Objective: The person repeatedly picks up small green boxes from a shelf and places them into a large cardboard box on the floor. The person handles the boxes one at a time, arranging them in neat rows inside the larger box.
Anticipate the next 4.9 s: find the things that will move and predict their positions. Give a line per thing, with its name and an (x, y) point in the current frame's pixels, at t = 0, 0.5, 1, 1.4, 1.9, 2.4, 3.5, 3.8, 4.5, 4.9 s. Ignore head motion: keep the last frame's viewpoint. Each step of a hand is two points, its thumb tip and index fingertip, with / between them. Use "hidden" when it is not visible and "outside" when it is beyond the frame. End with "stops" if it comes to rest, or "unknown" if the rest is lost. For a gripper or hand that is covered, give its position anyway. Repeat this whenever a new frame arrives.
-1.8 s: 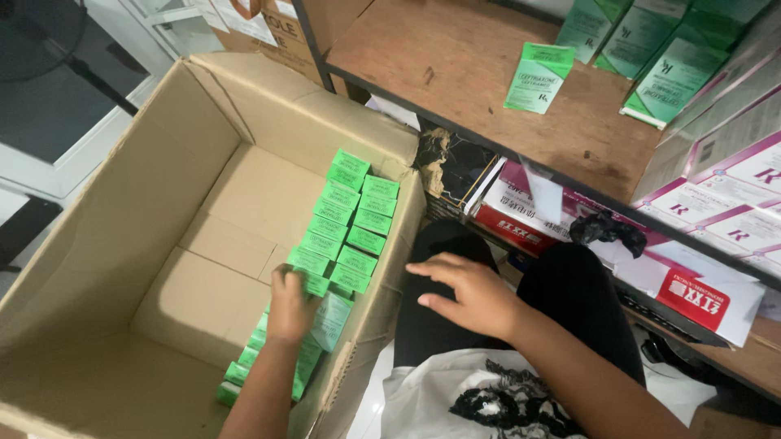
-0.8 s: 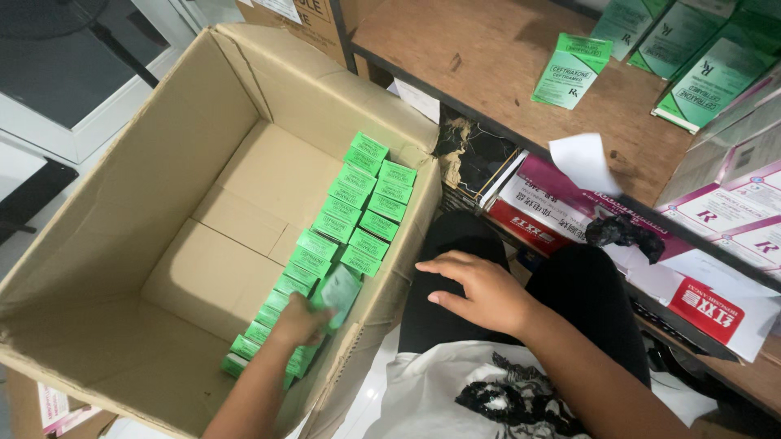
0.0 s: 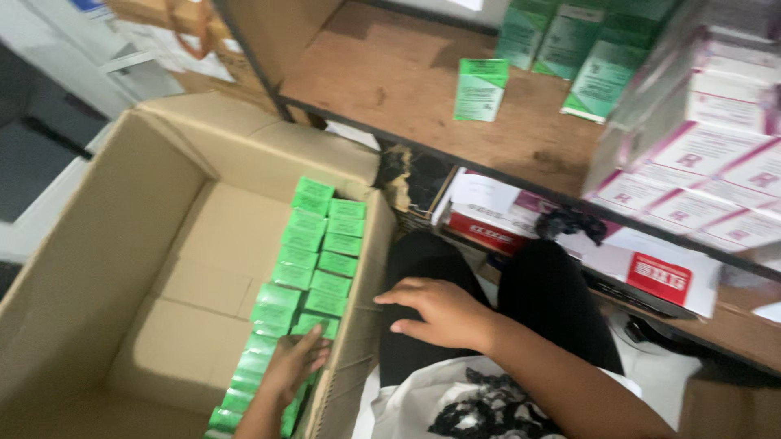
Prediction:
small green medicine box: (481, 89) (480, 86) (430, 133) (368, 281) (356, 287) (339, 285) (343, 294) (344, 296) (372, 290) (237, 355)
small green medicine box: (316, 327) (315, 322) (314, 311) stops
left hand: (318, 329)/(323, 342) (342, 306)/(339, 295) (386, 280)/(343, 246) (341, 285)/(349, 246) (338, 298)/(345, 245) (302, 286)/(335, 249) (310, 298)/(340, 251) (314, 302)/(345, 251) (374, 313)/(335, 266) (214, 374)/(233, 337)
right hand: (396, 332)/(378, 303) (483, 114)/(478, 93) (462, 159)/(459, 123) (391, 307)/(388, 279) (387, 318)/(386, 298) (376, 323)/(385, 309) (379, 315)/(358, 304) (377, 320)/(363, 302) (394, 283)/(386, 277) (380, 304)/(370, 283)

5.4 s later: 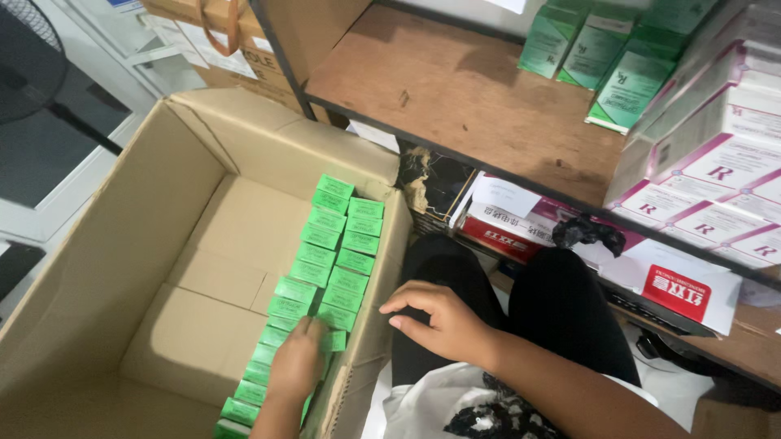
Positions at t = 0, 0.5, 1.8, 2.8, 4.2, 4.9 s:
small green medicine box: (627, 88) (627, 88) (616, 68) (489, 230) (470, 220) (286, 360)
left hand: (310, 350)/(321, 329) (329, 347)/(330, 309) (456, 255)/(456, 243) (472, 262)/(452, 194) (474, 245)/(437, 199) (307, 374)/(269, 341)
right hand: (394, 321)/(386, 312) (401, 324)/(393, 314) (574, 103)/(652, 70) (482, 232)/(479, 203) (458, 238)/(460, 216) (402, 290)/(391, 274)

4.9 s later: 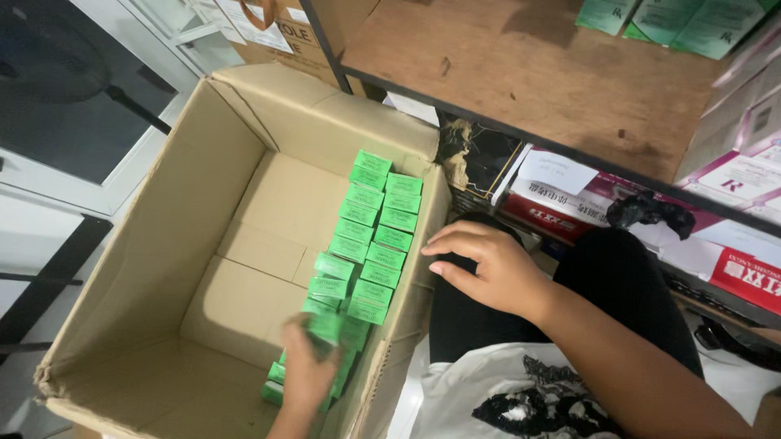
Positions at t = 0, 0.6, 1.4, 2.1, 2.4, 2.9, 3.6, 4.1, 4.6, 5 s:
small green medicine box: (323, 332) (363, 325) (363, 324) (363, 324) (363, 324) (363, 324) (363, 324) hidden hidden hidden
left hand: (344, 344)/(308, 312) (362, 334)/(344, 315) (334, 258)/(327, 256) (319, 251)/(320, 261) (332, 249)/(326, 249) (318, 252)/(326, 263) (332, 242)/(315, 233) (479, 188)/(483, 179) (492, 173)/(490, 167) (497, 159)/(494, 154)
right hand: (435, 269)/(424, 253) (434, 276)/(422, 260) (432, 276)/(421, 259) (427, 284)/(415, 267) (431, 283)/(418, 266) (428, 285)/(416, 267) (445, 272)/(433, 252) (497, 216)/(488, 190) (638, 33)/outside outside

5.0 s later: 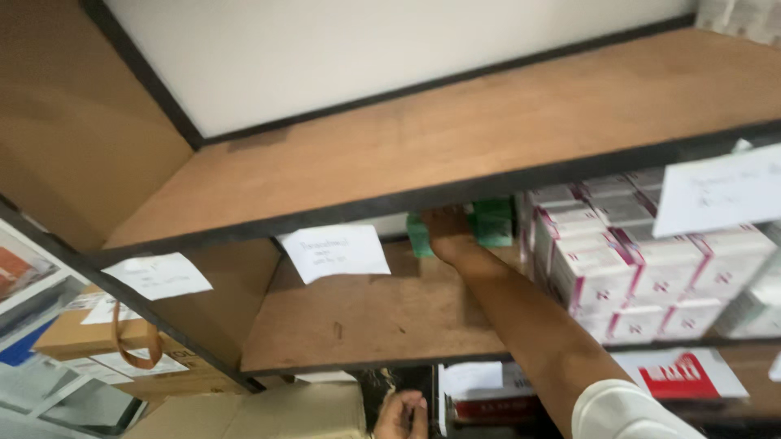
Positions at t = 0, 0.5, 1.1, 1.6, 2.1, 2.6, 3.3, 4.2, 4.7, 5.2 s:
small green medicine box: (420, 237) (419, 246) (409, 297) (428, 325) (424, 341) outside outside outside outside outside
green medicine box with white end: hidden hidden hidden (466, 301) (485, 311) stops
small green medicine box: hidden hidden (403, 274) (418, 297) (425, 310) stops
small green medicine box: hidden hidden hidden (468, 281) (462, 299) stops
left hand: (421, 396)/(417, 392) (418, 398)/(411, 396) (405, 404)/(405, 403) (417, 415)/(415, 409) (424, 412)/(409, 392) outside outside outside outside outside
right hand: (430, 228)/(420, 209) (421, 255)/(419, 208) (419, 317)/(407, 260) (446, 354)/(423, 308) (440, 360)/(425, 331) outside outside outside outside outside

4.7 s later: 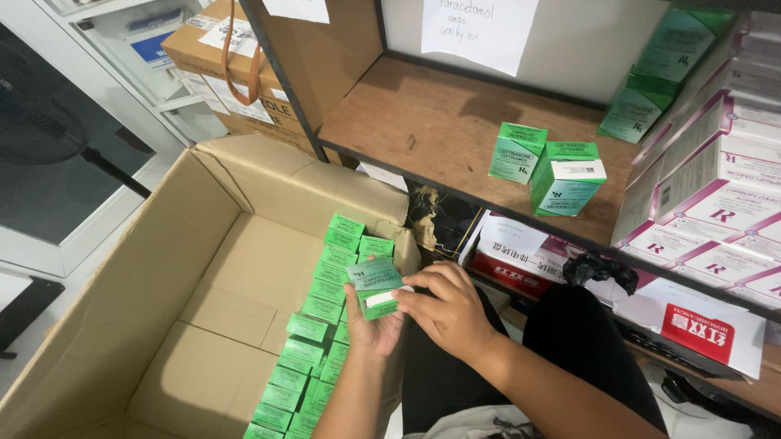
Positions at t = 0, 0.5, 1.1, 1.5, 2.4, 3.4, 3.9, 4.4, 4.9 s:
small green medicine box: (377, 288) (381, 290) (389, 294) (395, 288) (258, 421) (323, 359) stops
green medicine box with white end: (570, 188) (570, 188) (570, 188) (570, 188) (570, 188) (550, 186) (499, 223) (411, 288) (407, 293)
left hand: (342, 286)/(372, 258) (346, 284)/(372, 258) (356, 291)/(384, 261) (389, 308)/(373, 257) (239, 425)/(266, 391) (287, 330)/(254, 292) (399, 269)/(398, 248) (381, 282)/(396, 258) (385, 292)/(394, 257)
right hand: (402, 308)/(395, 294) (407, 308)/(399, 298) (401, 317)/(407, 308) (422, 288)/(419, 277) (395, 324)/(391, 317) (559, 199)/(583, 152) (521, 244)/(543, 209) (432, 309)/(436, 286) (434, 319)/(436, 300)

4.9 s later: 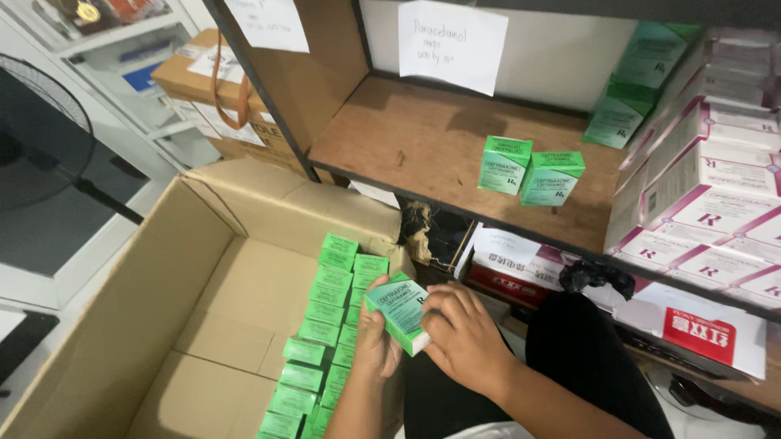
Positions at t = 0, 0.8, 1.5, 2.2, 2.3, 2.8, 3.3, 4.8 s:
green medicine box with white end: (402, 313) (384, 311) (381, 316) (386, 317) (387, 317) (392, 319) (399, 319) outside
left hand: (376, 317)/(385, 279) (343, 309)/(368, 278) (341, 300)/(371, 283) (348, 302)/(374, 284) (349, 302)/(373, 284) (359, 307)/(380, 286) (366, 301)/(378, 275) outside
right hand: (427, 343)/(427, 323) (414, 349)/(415, 318) (409, 359)/(405, 344) (412, 339)/(405, 318) (413, 338)/(407, 320) (404, 341)/(410, 327) (405, 348)/(398, 320) (381, 396)/(364, 375)

